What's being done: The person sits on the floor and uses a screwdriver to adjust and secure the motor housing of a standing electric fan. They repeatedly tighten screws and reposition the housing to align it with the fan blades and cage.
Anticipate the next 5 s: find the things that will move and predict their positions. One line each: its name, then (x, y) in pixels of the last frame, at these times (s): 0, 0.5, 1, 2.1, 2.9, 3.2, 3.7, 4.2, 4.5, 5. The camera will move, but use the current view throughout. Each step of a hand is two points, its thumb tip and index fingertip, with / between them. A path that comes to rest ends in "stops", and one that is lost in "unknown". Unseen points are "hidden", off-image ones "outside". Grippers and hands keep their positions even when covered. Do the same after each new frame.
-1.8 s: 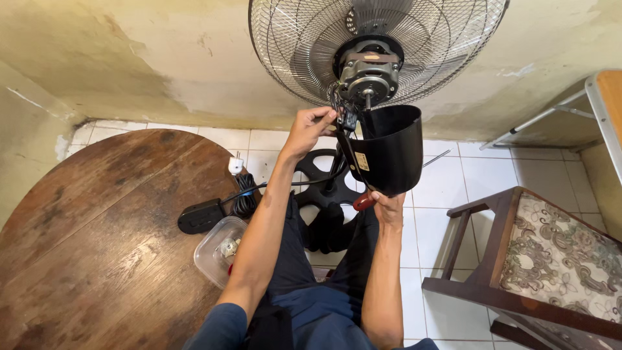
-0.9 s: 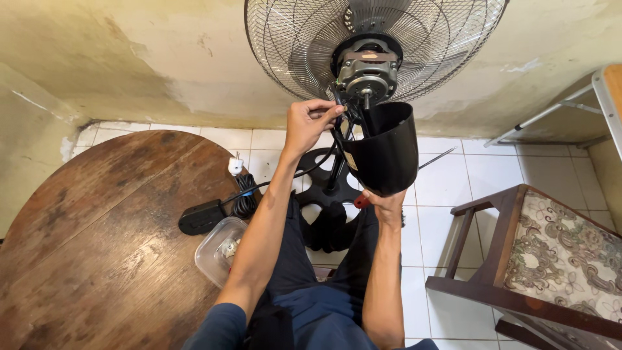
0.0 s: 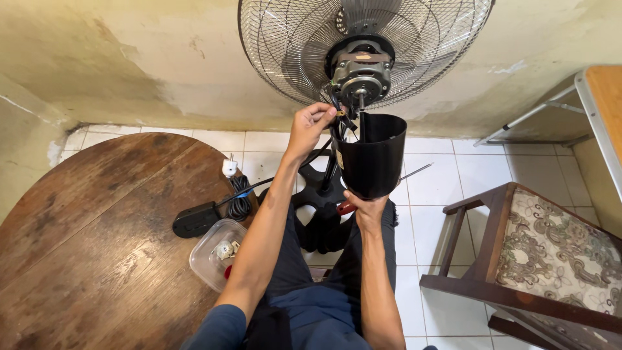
black plastic motor cover: (370, 158) (363, 152) (363, 136) (361, 92) (360, 81) stops
red-handled screwdriver: (360, 202) (377, 182) (379, 173) (384, 141) (385, 128) (386, 131) (388, 134) (384, 132) (386, 133) (407, 138)
standing fan with wire cage: (362, 49) (362, 49) (362, 49) (362, 49) (362, 49) (362, 49) (362, 49) (362, 49) (362, 49) (376, 32)
left hand: (334, 110)/(338, 111) (333, 107)/(329, 95) (324, 100)/(329, 99) (324, 77)/(328, 64) (321, 90)/(320, 65) (321, 85)/(322, 64) (327, 103)/(325, 89) (331, 109)/(332, 110) (326, 95)/(320, 73) (363, 117)/(323, 58)
right hand: (344, 194)/(370, 169) (331, 183)/(387, 160) (332, 167)/(396, 149) (324, 125)/(397, 114) (331, 104)/(398, 102) (335, 107)/(396, 100) (338, 107)/(401, 103) (332, 107)/(397, 108) (333, 106)/(398, 105) (384, 127)/(391, 104)

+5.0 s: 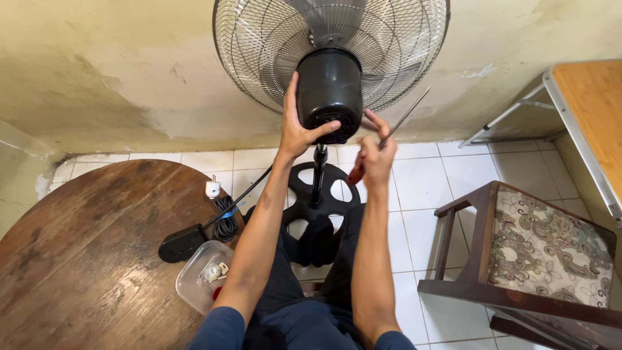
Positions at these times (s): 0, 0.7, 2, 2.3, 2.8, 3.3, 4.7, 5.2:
red-handled screwdriver: (383, 143) (381, 86) (385, 86) (384, 84) (388, 82) (389, 82) (332, 129) (337, 128)
standing fan with wire cage: (330, 48) (335, 44) (341, 43) (344, 44) (344, 48) (344, 49) (344, 44) (335, 44)
left hand: (337, 126)/(294, 72) (331, 126)/(298, 77) (322, 124)/(299, 75) (318, 124)/(302, 68) (320, 127)/(303, 67) (322, 129)/(307, 68) (312, 124)/(307, 65) (298, 81)/(300, 66)
right hand: (360, 134)/(365, 111) (365, 72)/(365, 65) (365, 76)/(367, 71) (368, 73)/(369, 69) (370, 71)/(373, 72) (369, 71)/(373, 75) (287, 141)/(365, 111) (306, 136)/(367, 110)

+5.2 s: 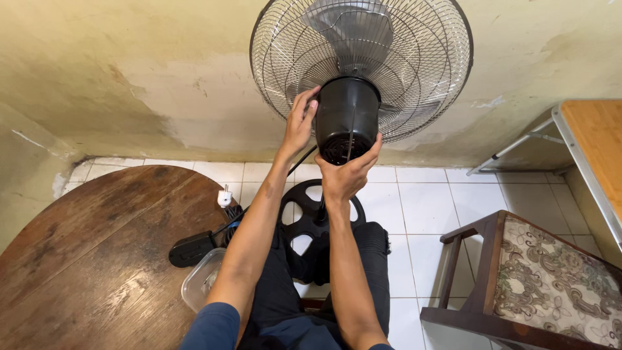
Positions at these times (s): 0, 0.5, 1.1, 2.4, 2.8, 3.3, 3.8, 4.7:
black plastic motor cover: (347, 119) (349, 118) (352, 117) (348, 114) (348, 113) stops
red-handled screwdriver: (350, 149) (347, 147) (354, 152) (368, 143) (366, 141) (379, 133) (375, 126) (376, 137)
standing fan with wire cage: (355, 71) (358, 69) (359, 68) (328, 63) (327, 65) (323, 62) (321, 61) (321, 71)
left hand: (315, 102)/(318, 87) (316, 107)/(321, 98) (306, 96)/(286, 71) (306, 77)/outside (306, 84)/(271, 4) (308, 84)/(274, 4) (306, 82)/(272, 3) (366, 149)/(329, 99)
right hand: (319, 155)/(380, 135) (319, 148)/(378, 137) (324, 152)/(387, 137) (332, 151)/(390, 122) (326, 145)/(392, 123) (327, 142)/(390, 121) (327, 133)/(388, 111) (336, 149)/(385, 111)

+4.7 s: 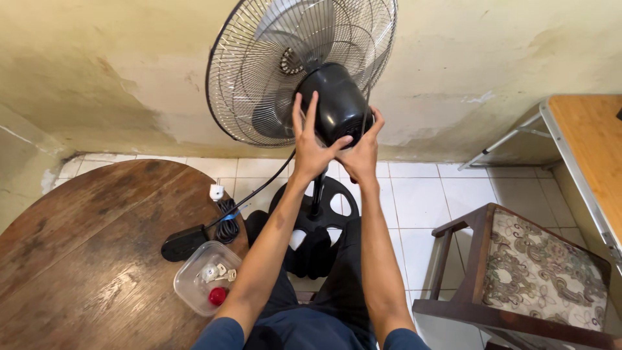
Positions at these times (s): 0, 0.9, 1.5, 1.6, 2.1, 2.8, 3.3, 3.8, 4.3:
black plastic motor cover: (335, 103) (331, 114) (328, 110) (327, 109) (324, 109) (323, 116) stops
red-handled screwdriver: (363, 131) (382, 92) (381, 101) (381, 102) (379, 106) (369, 112) (371, 114) (368, 112) (371, 117)
standing fan with wire cage: (306, 66) (321, 67) (327, 66) (328, 65) (328, 66) (329, 67) (336, 68) (339, 71) (340, 73)
left hand: (352, 143)/(315, 93) (333, 152)/(311, 101) (344, 146)/(306, 106) (359, 146)/(307, 107) (346, 139)/(300, 104) (358, 103)/(291, 77) (352, 104)/(300, 78) (349, 104)/(303, 77) (351, 101)/(305, 76)
right hand: (324, 144)/(372, 105) (361, 91)/(361, 82) (361, 91)/(361, 88) (361, 92)/(361, 88) (358, 97)/(360, 92) (360, 101)/(359, 100) (357, 99)/(359, 101) (355, 102)/(358, 104) (357, 102)/(360, 106)

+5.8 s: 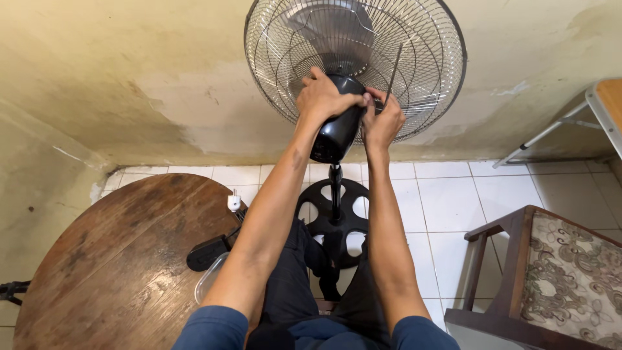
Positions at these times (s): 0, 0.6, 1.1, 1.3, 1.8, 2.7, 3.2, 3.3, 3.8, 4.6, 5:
black plastic motor cover: (337, 120) (338, 116) (336, 110) (335, 108) (337, 107) (341, 109) (343, 106) (343, 106) (342, 105) (348, 111) (344, 106)
red-handled screwdriver: (386, 100) (387, 108) (369, 113) (372, 115) (379, 119) (386, 121) (385, 124) (385, 123) (382, 126) (396, 129) (392, 131)
standing fan with wire cage: (348, 71) (350, 63) (350, 61) (346, 60) (347, 60) (345, 62) (353, 61) (353, 61) (349, 61) (350, 63) (340, 60)
left hand: (364, 103)/(316, 79) (365, 95)/(314, 71) (360, 99)/(318, 71) (329, 142)/(312, 72) (331, 137)/(312, 82) (328, 155)/(308, 84) (327, 146)/(317, 87) (328, 147)/(316, 87) (329, 145)/(313, 90) (342, 153)/(317, 98) (343, 148)/(309, 94)
right hand: (368, 93)/(371, 88) (367, 97)/(372, 91) (326, 145)/(377, 88) (329, 144)/(374, 88) (334, 146)/(372, 90) (346, 144)/(373, 92) (343, 144)/(379, 94) (343, 143)/(379, 93) (343, 143)/(375, 94) (359, 149)/(381, 95) (359, 141)/(378, 95)

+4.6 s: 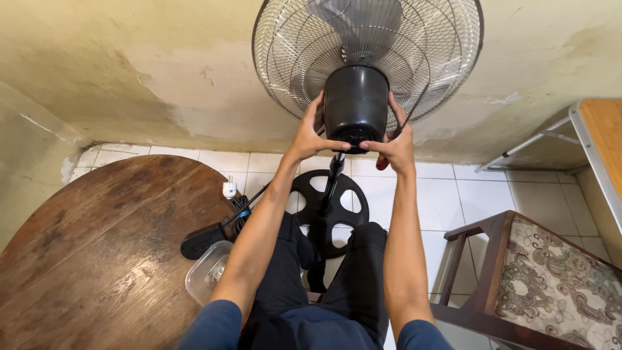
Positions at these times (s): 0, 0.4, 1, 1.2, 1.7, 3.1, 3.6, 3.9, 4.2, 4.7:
red-handled screwdriver: (400, 129) (396, 131) (376, 149) (378, 147) (378, 157) (306, 182) (229, 213) (231, 225) (229, 228) (227, 216)
standing fan with wire cage: (362, 59) (352, 55) (351, 56) (352, 56) (353, 54) (321, 94) stops
left hand: (346, 148)/(324, 91) (347, 144)/(316, 87) (342, 144)/(320, 89) (343, 144)/(320, 90) (344, 140)/(315, 90) (300, 181)/(303, 177) (203, 212)/(194, 195) (172, 217)/(180, 211) (168, 222)/(176, 227) (171, 225)/(180, 231)
right hand: (363, 145)/(388, 94) (363, 138)/(385, 94) (360, 137)/(361, 124) (362, 137)/(361, 126) (347, 139)/(385, 117) (300, 192)/(307, 193) (244, 226)/(251, 214) (237, 239)/(245, 214) (241, 240)/(239, 222) (230, 230)/(235, 220)

